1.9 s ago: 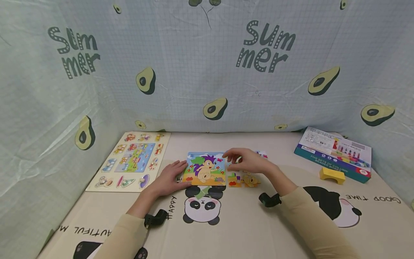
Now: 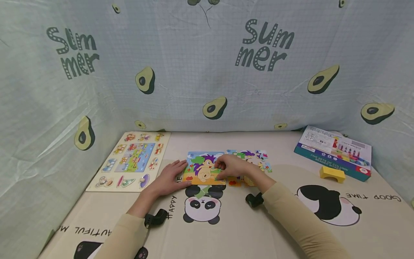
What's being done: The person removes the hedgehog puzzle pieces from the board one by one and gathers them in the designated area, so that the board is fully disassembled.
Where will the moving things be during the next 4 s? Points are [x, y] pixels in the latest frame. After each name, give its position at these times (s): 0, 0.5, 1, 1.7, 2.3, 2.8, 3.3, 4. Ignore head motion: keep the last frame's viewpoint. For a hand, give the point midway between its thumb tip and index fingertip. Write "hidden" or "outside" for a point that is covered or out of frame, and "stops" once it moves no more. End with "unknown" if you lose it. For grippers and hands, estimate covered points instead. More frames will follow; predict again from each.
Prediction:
orange and green corner jigsaw piece: [219, 180] [219, 179] [219, 179] [222, 177] [244, 180] [258, 180] [266, 181] [268, 183]
right hand: [213, 173] [213, 170] [213, 169] [219, 167] [240, 170] [254, 171] [262, 173] [264, 177]

